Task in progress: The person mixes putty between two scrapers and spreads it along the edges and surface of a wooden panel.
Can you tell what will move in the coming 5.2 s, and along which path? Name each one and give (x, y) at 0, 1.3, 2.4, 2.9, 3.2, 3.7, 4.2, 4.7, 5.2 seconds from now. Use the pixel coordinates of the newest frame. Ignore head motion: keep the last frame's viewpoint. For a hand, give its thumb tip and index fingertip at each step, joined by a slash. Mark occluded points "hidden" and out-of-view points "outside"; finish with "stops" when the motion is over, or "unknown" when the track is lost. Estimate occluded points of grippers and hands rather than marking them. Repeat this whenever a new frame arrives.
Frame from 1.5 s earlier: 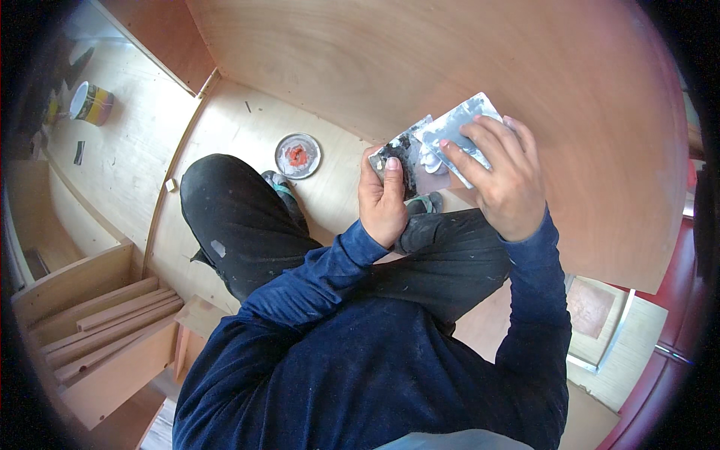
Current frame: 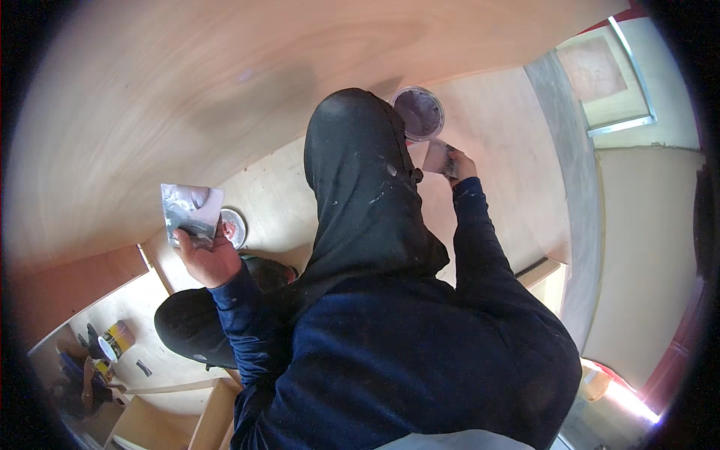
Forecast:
metal scraper with dark stained grip: (190, 214) (99, 230) (92, 237) (94, 236) (94, 222) (95, 229) (106, 213) (108, 204) (118, 183)
metal scraper with gray mottled grip: (440, 159) (242, 137) hidden hidden hidden hidden (272, 195) (181, 167) (169, 128)
left hand: (173, 233)/(174, 218) (90, 230)/(81, 216) (81, 264)/(75, 238) (84, 261)/(81, 237) (87, 251)/(86, 230) (85, 255)/(82, 231) (101, 230)/(96, 219) (103, 225)/(98, 210) (111, 202)/(107, 189)
right hand: (452, 153)/(447, 148) (251, 134)/(245, 119) (270, 214)/(260, 209) (283, 209)/(279, 209) (274, 207)/(266, 195) (268, 206)/(264, 198) (265, 197)/(260, 195) (176, 142)/(174, 151) (172, 98)/(162, 111)

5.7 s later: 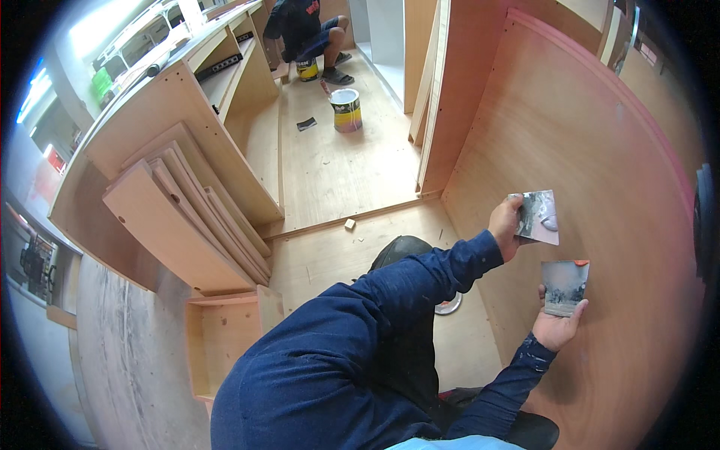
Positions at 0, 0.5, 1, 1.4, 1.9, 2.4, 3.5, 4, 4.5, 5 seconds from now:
metal scraper with dark stained grip: (536, 217) (535, 217) (535, 219) (535, 219) (535, 220) (533, 223) (526, 218) (527, 218) (532, 238) (530, 242)
metal scraper with gray mottled grip: (561, 286) (563, 287) (563, 288) (563, 289) (562, 291) (561, 292) (557, 284) (556, 287) (563, 277) (551, 271)
left hand: (521, 198)/(533, 196) (520, 197)/(531, 197) (520, 198)/(532, 197) (521, 198)/(531, 199) (522, 200)/(533, 200) (519, 203)/(531, 203) (514, 197)/(528, 200) (512, 198)/(527, 201) (526, 234)/(534, 227) (519, 222)/(532, 225)

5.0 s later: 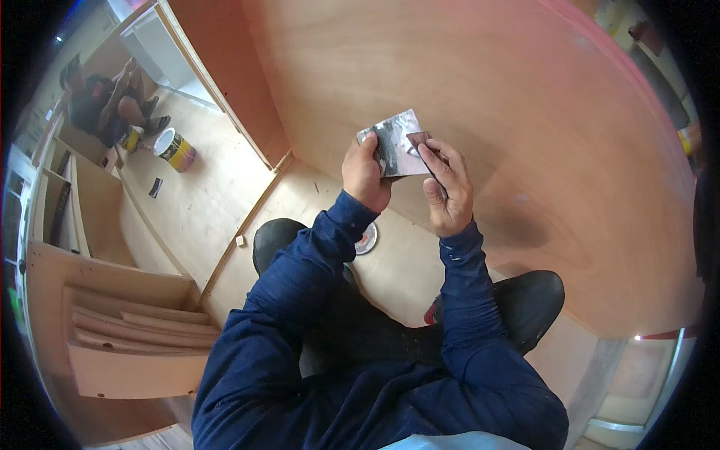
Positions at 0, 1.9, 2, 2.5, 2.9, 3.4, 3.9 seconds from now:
metal scraper with dark stained grip: (394, 145) (345, 98) (338, 102) (342, 101) (339, 100) (394, 134) (386, 138)
metal scraper with gray mottled grip: (428, 160) hidden hidden (371, 240) (382, 188) (445, 141) (454, 149)
left hand: (370, 135)/(385, 128) (307, 89)/(329, 82) (300, 97)/(322, 90) (309, 92)/(330, 85) (309, 103)/(326, 91) (375, 133)/(387, 125) (365, 132)/(374, 122)
right hand: (429, 177)/(425, 145) (381, 232)/(389, 226) (372, 236)/(381, 229) (375, 240)/(373, 234) (389, 187)/(383, 172) (445, 145)/(439, 114) (460, 163)/(442, 144)

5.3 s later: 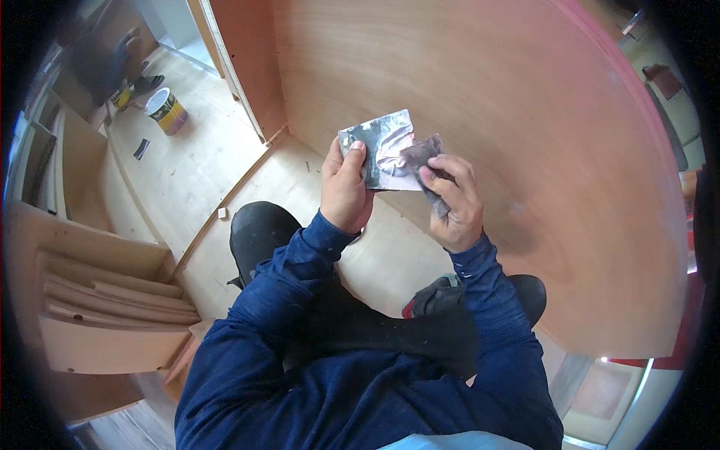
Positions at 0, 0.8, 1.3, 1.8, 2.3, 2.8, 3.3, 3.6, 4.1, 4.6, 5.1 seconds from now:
metal scraper with dark stained grip: (379, 152) (386, 156) (382, 161) (382, 165) (385, 164) (364, 143) (412, 197) (392, 174) (394, 175) (395, 185) (374, 158)
metal scraper with gray mottled grip: (428, 172) (431, 181) (418, 178) (441, 183) (432, 171) (448, 193) (472, 172) (428, 200) (444, 197) (448, 192) (473, 205)
left hand: (361, 141)/(371, 130) (368, 174)/(366, 160) (362, 153)/(372, 141) (364, 157)/(370, 149) (370, 156)/(378, 148) (338, 148)/(343, 139) (394, 184)/(395, 176) (376, 169)/(384, 160) (374, 166)/(379, 156) (381, 171)/(390, 162) (354, 164)/(358, 153)
right hand: (440, 191)/(426, 172) (439, 177)/(442, 166) (425, 202)/(414, 173) (454, 210)/(430, 180) (450, 207)/(425, 170) (463, 199)/(460, 187) (485, 188)/(485, 173) (438, 218)/(439, 190) (460, 222)/(436, 193) (460, 221)/(435, 196) (479, 213)/(481, 198)

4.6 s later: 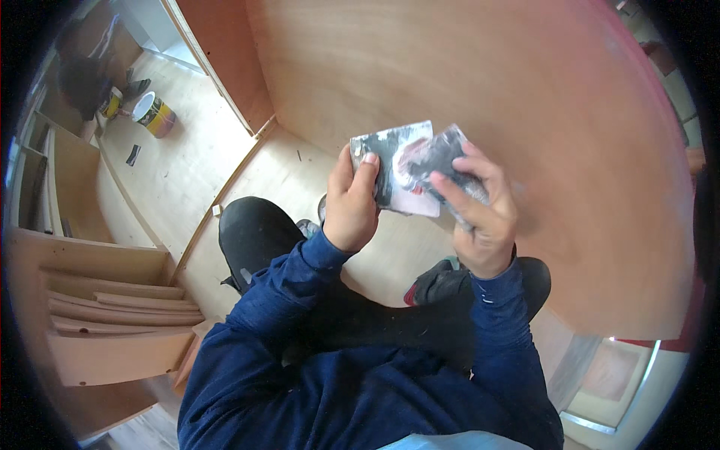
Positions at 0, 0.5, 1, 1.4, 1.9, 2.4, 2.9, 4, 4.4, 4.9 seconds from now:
metal scraper with dark stained grip: (388, 168) (364, 141) (407, 181) (393, 165) (397, 167) (384, 147) (401, 176) (403, 176) (394, 159) (406, 183)
metal scraper with gray mottled grip: (444, 172) (472, 185) (495, 162) (441, 187) (454, 174) (459, 179) (447, 188) (458, 185) (468, 194) (452, 196)
left hand: (372, 154)/(381, 144) (343, 148)/(346, 137) (382, 173)/(387, 160) (367, 155)/(375, 143) (378, 162)/(383, 154) (355, 148)/(363, 135) (390, 185)/(389, 171) (387, 168)/(394, 159) (367, 154)/(372, 140) (391, 194)/(390, 182)
right hand: (459, 203)/(429, 177) (479, 194)/(481, 178) (519, 185)/(509, 156) (452, 212)/(438, 182) (466, 208)/(445, 180) (465, 199)/(461, 175) (455, 187)/(462, 175) (472, 216)/(446, 185) (469, 216)/(461, 196) (457, 200)/(464, 185)

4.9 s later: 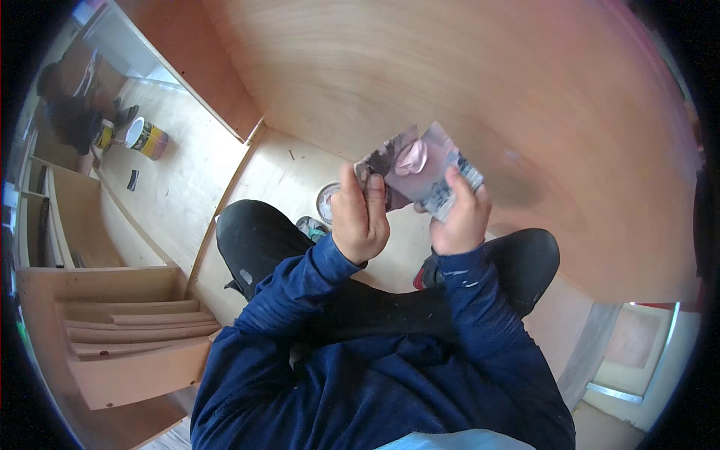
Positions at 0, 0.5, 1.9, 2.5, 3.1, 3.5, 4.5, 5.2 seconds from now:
metal scraper with dark stained grip: (382, 165) (378, 164) (345, 137) (351, 148) (376, 164) (406, 162) (452, 198) (461, 153)
metal scraper with gray mottled grip: (436, 172) (424, 186) (444, 183) (422, 188) (414, 187) (465, 212) (513, 220) (517, 192)
left hand: (369, 179)/(366, 167) (355, 161)/(360, 147) (318, 152)/(321, 138) (333, 172)/(330, 163) (358, 161)/(365, 150) (370, 162)/(377, 146) (443, 195)/(436, 181) (439, 155)/(443, 143)
right hand: (442, 176)/(448, 159) (429, 202)/(414, 170) (452, 195)/(463, 173) (441, 190)/(436, 174) (431, 205)/(425, 178) (464, 214)/(462, 197) (518, 245)/(502, 226) (520, 218)/(515, 201)

